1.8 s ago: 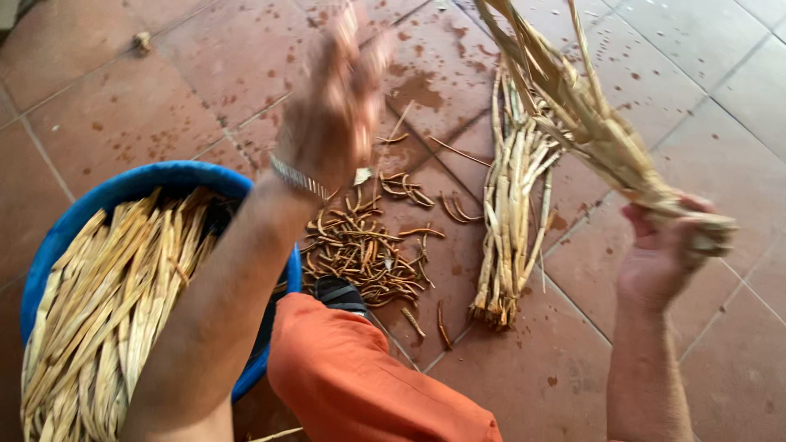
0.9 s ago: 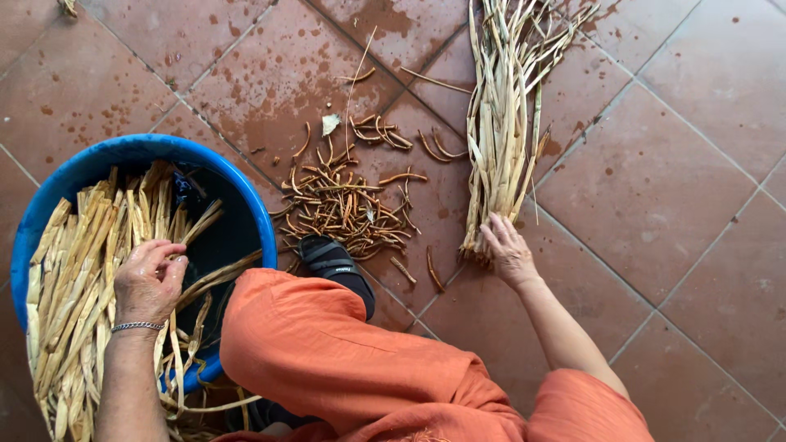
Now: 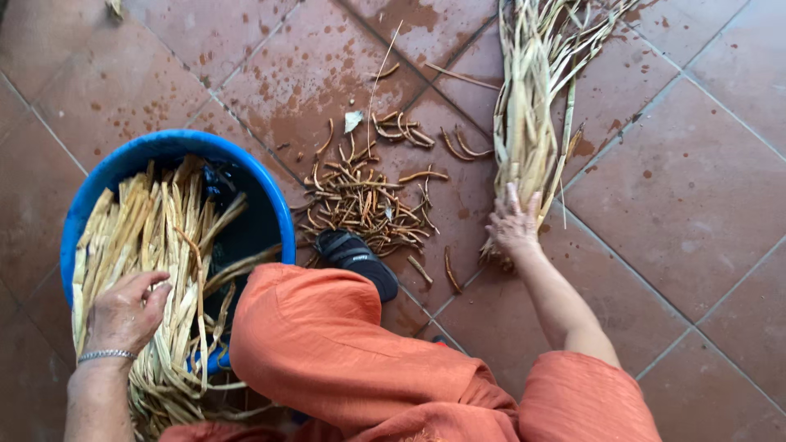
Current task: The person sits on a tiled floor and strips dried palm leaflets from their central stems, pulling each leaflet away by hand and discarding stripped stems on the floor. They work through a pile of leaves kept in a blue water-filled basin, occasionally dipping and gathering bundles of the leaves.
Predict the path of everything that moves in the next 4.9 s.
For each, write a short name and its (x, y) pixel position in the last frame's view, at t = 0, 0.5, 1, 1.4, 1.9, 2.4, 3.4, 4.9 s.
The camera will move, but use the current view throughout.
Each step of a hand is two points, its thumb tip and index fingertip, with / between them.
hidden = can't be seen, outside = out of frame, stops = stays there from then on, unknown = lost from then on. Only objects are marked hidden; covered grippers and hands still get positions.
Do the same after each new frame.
bundle of pale dried leaf strips: (528, 129) (461, 82) stops
small bunch of wet tan leaf strips: hidden (245, 260) (261, 257) (229, 233) (167, 207) (198, 211) (189, 213) (274, 153)
left hand: (168, 288)/(166, 279) (176, 270)/(176, 272) (275, 269)/(281, 258) (248, 226)/(247, 227) (186, 211)/(174, 200) (219, 217)/(225, 215) (174, 168)/(194, 170) (244, 221)/(248, 227)
right hand: (485, 227)/(490, 210) (487, 201)/(491, 190) (279, 181)/(272, 172) (212, 182)/(196, 164) (180, 152)/(164, 139) (207, 177)/(208, 175) (150, 160)/(158, 180) outside

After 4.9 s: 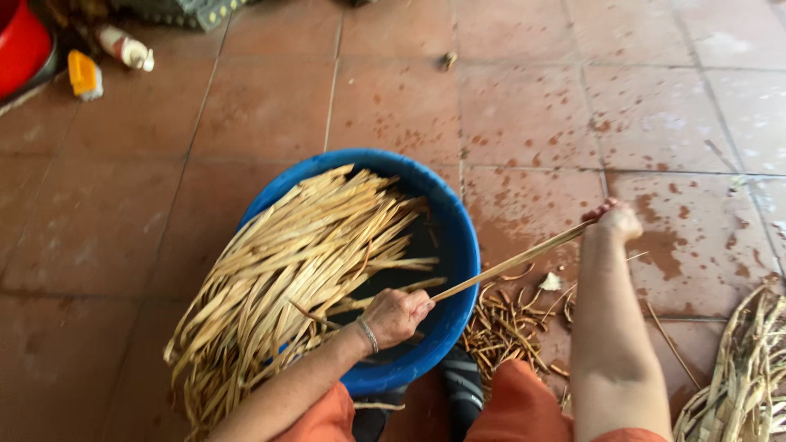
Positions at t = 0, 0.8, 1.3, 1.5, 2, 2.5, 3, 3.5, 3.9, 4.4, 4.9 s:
small bunch of wet tan leaf strips: (491, 273) (452, 349) (460, 322) (458, 308) (443, 297) (470, 262) (500, 271) (506, 293) (495, 310) (473, 292) (442, 288)
left hand: (431, 303)/(425, 307) (401, 300)/(395, 283) (408, 259)/(414, 267) (422, 263)/(430, 263) (439, 226)/(441, 231) (453, 265)/(447, 272) (434, 301)/(428, 306) (369, 352)/(368, 352) (404, 312)/(401, 304) (438, 250)/(441, 259) (424, 227)/(430, 227)
right hand: (625, 195)/(615, 193) (449, 252)/(448, 258) (454, 228)/(451, 233) (446, 220)/(440, 225) (443, 210)/(431, 221) (538, 190)/(516, 193) (629, 198)/(612, 192) (627, 192)/(613, 196) (504, 196)/(497, 205) (448, 219)/(448, 225) (425, 209)/(416, 225)

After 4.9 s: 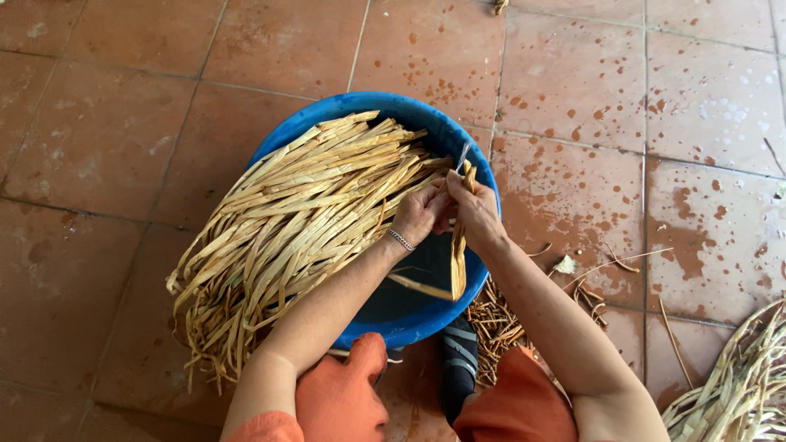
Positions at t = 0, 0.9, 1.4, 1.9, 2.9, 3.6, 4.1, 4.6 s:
small bunch of wet tan leaf strips: (458, 258) (481, 224) (520, 242) (563, 255) (477, 274) (462, 257) (461, 248) (466, 250)
left hand: (448, 191)/(455, 192) (458, 227)/(454, 243) (447, 272)/(440, 283) (417, 301)/(411, 304) (377, 253)/(377, 246) (408, 234)/(417, 231) (450, 203)/(452, 210) (463, 196)/(459, 201)
right hand: (454, 173)/(441, 189) (514, 158)/(509, 161) (624, 184)/(636, 182) (735, 209)/(731, 206) (473, 205)/(481, 198) (472, 183)/(456, 193) (454, 187)/(450, 193) (464, 179)/(458, 189)

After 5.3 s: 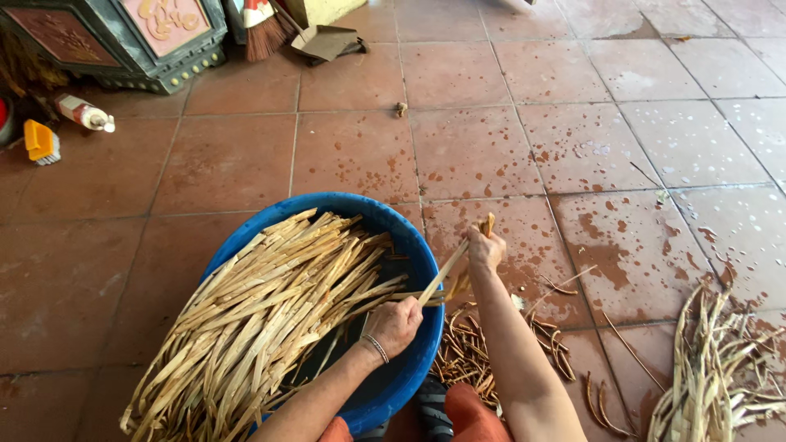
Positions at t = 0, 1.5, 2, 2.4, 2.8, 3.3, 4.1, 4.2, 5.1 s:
small bunch of wet tan leaf strips: (452, 276) (424, 329) (410, 326) (388, 295) (370, 301) (367, 308) (409, 286) (410, 280) (417, 275)
left hand: (420, 305)/(412, 314) (332, 310)/(324, 303) (348, 288)/(345, 293) (356, 261)/(364, 265) (334, 247)/(341, 243) (335, 249)/(341, 252) (375, 284)/(376, 285) (375, 290)/(376, 293) (318, 352)/(314, 364)
right hand: (467, 222)/(466, 224) (397, 280)/(394, 274) (375, 280)/(378, 279) (352, 230)/(354, 236) (330, 218)/(331, 215) (331, 230)/(331, 229) (428, 209)/(429, 211) (435, 208)/(440, 211) (492, 198)/(492, 203)

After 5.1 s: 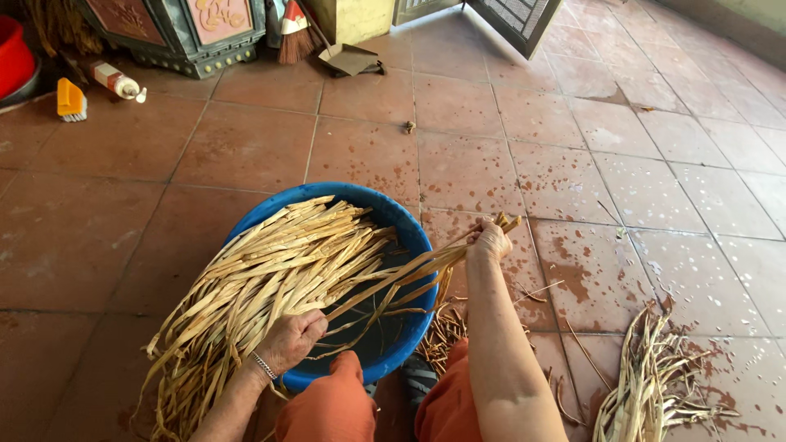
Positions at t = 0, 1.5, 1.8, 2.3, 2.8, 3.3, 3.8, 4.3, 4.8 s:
small bunch of wet tan leaf strips: (418, 268) (419, 259) (420, 275) (407, 268) (395, 274) (420, 281) stops
left hand: (326, 322)/(318, 334) (217, 307)/(223, 313) (275, 292)/(272, 296) (374, 254)/(376, 252) (381, 221)/(386, 222) (343, 251)/(342, 245) (330, 226)/(331, 223) (337, 226)/(331, 216) (354, 247)/(356, 251)
right hand: (486, 212)/(485, 216) (438, 192)/(437, 201) (411, 212)/(411, 220) (397, 209)/(395, 214) (394, 217)/(385, 216) (404, 225)/(407, 214) (386, 241)/(386, 235) stops

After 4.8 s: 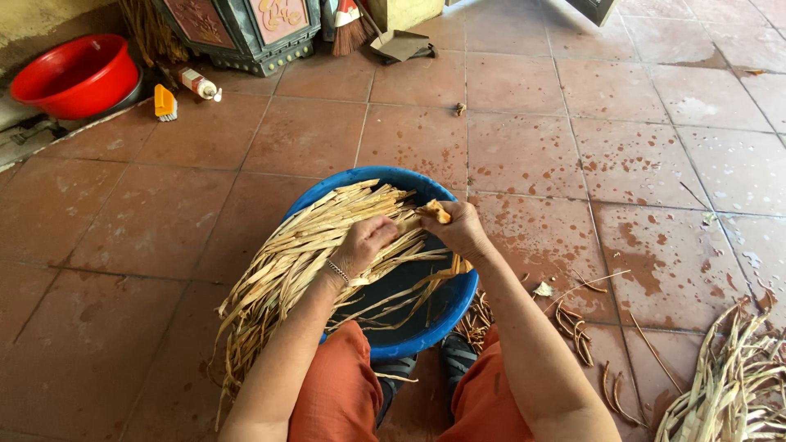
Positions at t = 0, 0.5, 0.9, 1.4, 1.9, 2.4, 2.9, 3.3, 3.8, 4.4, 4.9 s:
small bunch of wet tan leaf strips: (457, 263) (444, 269) (440, 271) (432, 273) (430, 265) (442, 264) (417, 266) (428, 262) (467, 239) (518, 272) (532, 283)
left hand: (395, 229)/(398, 233) (410, 236)/(417, 224) (407, 234)/(410, 228) (386, 219)/(387, 218) (385, 227)/(384, 228) (405, 230)/(411, 233) (408, 209)/(416, 216) (435, 222)/(436, 235) (466, 249)/(458, 252) (456, 299)/(446, 305) (389, 309)/(384, 312)
right hand: (422, 220)/(424, 216) (416, 222)/(415, 217) (410, 223)/(411, 217) (392, 226)/(397, 219) (413, 207)/(416, 204) (408, 211)/(413, 201) (412, 204)/(402, 203) (456, 190)/(450, 192) (509, 186)/(511, 189) (630, 226)/(623, 225) (700, 254)/(691, 252)

